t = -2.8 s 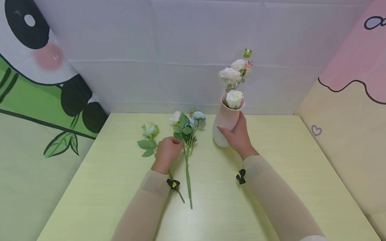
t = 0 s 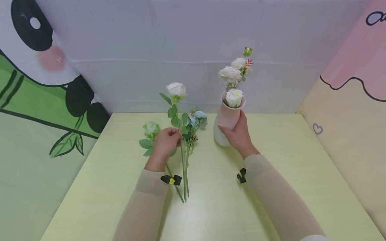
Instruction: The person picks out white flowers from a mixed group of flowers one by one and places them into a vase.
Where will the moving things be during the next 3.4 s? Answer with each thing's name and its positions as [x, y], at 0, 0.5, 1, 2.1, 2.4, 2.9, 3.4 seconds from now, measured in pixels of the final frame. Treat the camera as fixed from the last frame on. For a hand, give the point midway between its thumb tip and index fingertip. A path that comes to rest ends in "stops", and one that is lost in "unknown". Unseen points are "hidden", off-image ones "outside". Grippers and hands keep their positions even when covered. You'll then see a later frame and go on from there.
long-stemmed white rose: [180, 135] [179, 129] [180, 118] [195, 90] [205, 70] [215, 41] [217, 12]
left hand: [176, 132] [175, 126] [175, 117] [192, 92] [201, 73] [212, 45] [214, 17]

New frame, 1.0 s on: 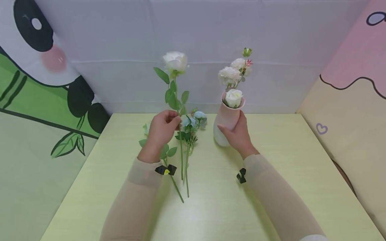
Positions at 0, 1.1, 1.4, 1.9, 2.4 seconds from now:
long-stemmed white rose: [180, 118] [195, 90] [204, 70] [215, 42] [216, 14]
left hand: [175, 117] [191, 92] [200, 74] [211, 46] [213, 18]

